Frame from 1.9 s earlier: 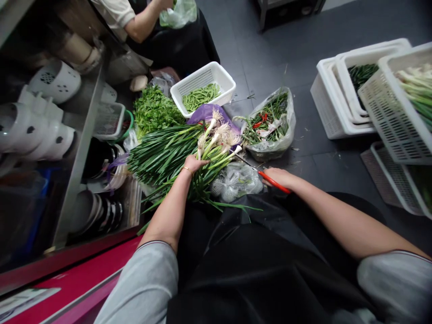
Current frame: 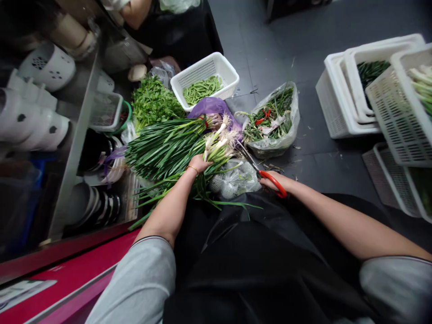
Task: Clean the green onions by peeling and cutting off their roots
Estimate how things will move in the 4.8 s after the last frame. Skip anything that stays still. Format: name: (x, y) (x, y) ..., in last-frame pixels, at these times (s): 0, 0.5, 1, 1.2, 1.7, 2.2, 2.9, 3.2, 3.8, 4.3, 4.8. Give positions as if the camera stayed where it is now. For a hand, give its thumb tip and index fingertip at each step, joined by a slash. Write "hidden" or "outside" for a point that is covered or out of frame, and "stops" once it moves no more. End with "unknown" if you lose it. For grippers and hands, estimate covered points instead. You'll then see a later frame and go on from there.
red-handled scissors: (259, 172) (257, 168) (253, 175) (254, 175) (258, 177) (259, 173) (252, 172) (257, 176) (260, 177) (257, 181) (257, 176)
bunch of green onions: (202, 167) (205, 169) (202, 167) (203, 167) (204, 167) (204, 168) (209, 172) (209, 172) (207, 174) stops
left hand: (213, 164)/(207, 161) (220, 168)/(215, 164) (215, 162)/(208, 158) (216, 164)/(209, 159) (216, 164)/(210, 158) (216, 169)/(212, 160) (221, 173)/(217, 164) (221, 169)/(218, 169) (217, 176)/(215, 172) (216, 175)/(213, 172) (216, 166)/(211, 167)
right hand: (260, 181)/(263, 188) (256, 177)/(260, 183) (255, 183)/(258, 189) (254, 183)/(259, 189) (256, 185)/(260, 189) (259, 180)/(265, 184) (249, 180)/(255, 186) (253, 181)/(258, 187) (258, 186)/(263, 188) (258, 190)/(266, 192) (252, 183)/(262, 187)

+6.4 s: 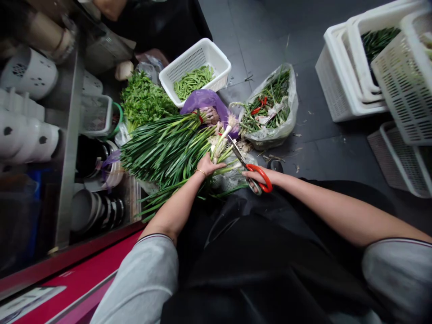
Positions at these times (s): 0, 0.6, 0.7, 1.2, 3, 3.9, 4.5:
red-handled scissors: (247, 167) (255, 165) (254, 168) (266, 155) (256, 174) (269, 161) (289, 142)
bunch of green onions: (205, 168) (206, 168) (206, 168) (202, 168) (205, 180) (195, 183) (195, 183)
pair of green onions: hidden hidden hidden hidden hidden (229, 151) (241, 139)
left hand: (225, 165)/(213, 156) (217, 164)/(214, 160) (217, 164)/(214, 160) (212, 164)/(208, 160) (231, 168)/(228, 165) (242, 146)/(238, 151) (253, 128)/(251, 132)
right hand: (238, 173)/(247, 179) (247, 173)/(258, 178) (247, 174)/(259, 179) (257, 159)/(267, 166) (255, 182)/(260, 183) (269, 170)/(272, 173) (288, 147)/(294, 147)

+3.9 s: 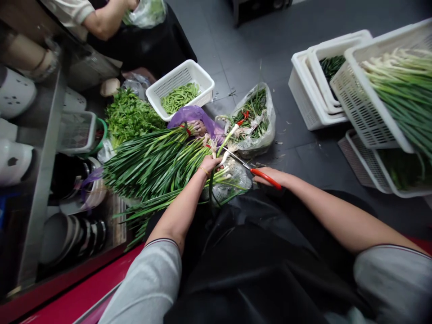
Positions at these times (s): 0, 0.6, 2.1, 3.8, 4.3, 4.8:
red-handled scissors: (252, 170) (269, 151) (267, 160) hidden (264, 157) (252, 156)
pair of green onions: (215, 162) (227, 151) (227, 150) (152, 136) (211, 188) hidden
left hand: (227, 157)/(224, 162) (237, 140)/(235, 144) (238, 148)/(231, 148) (164, 130)/(161, 133) (226, 186)/(224, 181) (219, 164)/(216, 162)
right hand: (253, 179)/(256, 181) (268, 156)/(274, 156) (264, 164)/(270, 166) unknown

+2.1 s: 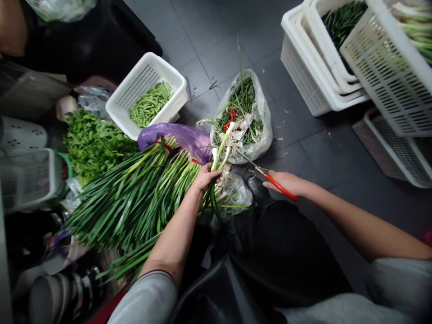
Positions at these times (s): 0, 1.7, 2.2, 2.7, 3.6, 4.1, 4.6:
red-handled scissors: (265, 176) hidden (261, 173) (246, 170) (253, 172) (259, 170) (252, 177)
pair of green onions: (212, 175) (72, 218) (204, 217) hidden hidden hidden hidden
pair of green onions: hidden hidden hidden (201, 185) (199, 175) (207, 174) (200, 167)
left hand: (224, 171)/(217, 169) (96, 197)/(96, 198) (221, 212)/(218, 204) (211, 178)/(208, 175) (212, 173)/(214, 168) (220, 173)/(224, 167) (208, 163)/(211, 154)

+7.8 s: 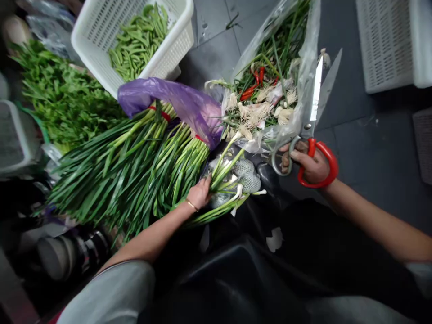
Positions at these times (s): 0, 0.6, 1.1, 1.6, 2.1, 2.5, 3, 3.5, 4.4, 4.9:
red-handled scissors: (311, 137) (277, 156) (276, 157) (271, 159) (273, 183) (259, 205) (250, 117) (273, 126) (312, 142) (265, 172)
handful of green onions: (113, 153) (113, 153) (138, 152) (141, 174) (98, 207) (123, 222) (155, 192) (173, 183) (176, 179) (159, 186)
left hand: (211, 197)/(211, 176) (191, 154)/(189, 140) (164, 149)/(156, 141) (166, 170)/(154, 163) (119, 192)/(111, 183) (149, 194)/(140, 186) (175, 178)/(166, 170) (192, 177)/(184, 165) (195, 172)/(186, 160) (189, 174)/(183, 164)
right hand: (289, 154)/(285, 152) (269, 169)/(264, 165) (267, 169)/(263, 166) (265, 171)/(262, 167) (273, 204)/(274, 198) (263, 217)/(263, 207) (237, 141)/(241, 135) unknown

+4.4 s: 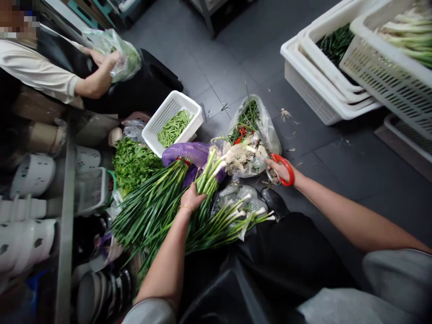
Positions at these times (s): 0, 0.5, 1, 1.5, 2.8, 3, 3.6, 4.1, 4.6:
red-handled scissors: (271, 162) (253, 188) (252, 181) (272, 175) (258, 172) (258, 174) (268, 173) (255, 178) (253, 180)
handful of green onions: (194, 196) (185, 196) (190, 193) (200, 189) (191, 191) (190, 191) (198, 191) (201, 192) (202, 192)
left hand: (206, 195)/(200, 187) (202, 192)/(198, 189) (205, 185)/(200, 183) (213, 181)/(208, 180) (205, 183)/(200, 181) (204, 184)/(200, 181) (210, 183)/(205, 181) (213, 184)/(209, 183) (211, 182)/(209, 180)
right hand: (260, 161)/(268, 170) (257, 197)/(260, 196) (251, 189)/(256, 189) (264, 183)/(268, 189) (257, 183)/(266, 186) (258, 184)/(266, 187) (265, 182)/(271, 186) (255, 184)/(261, 188) (251, 190)/(258, 190)

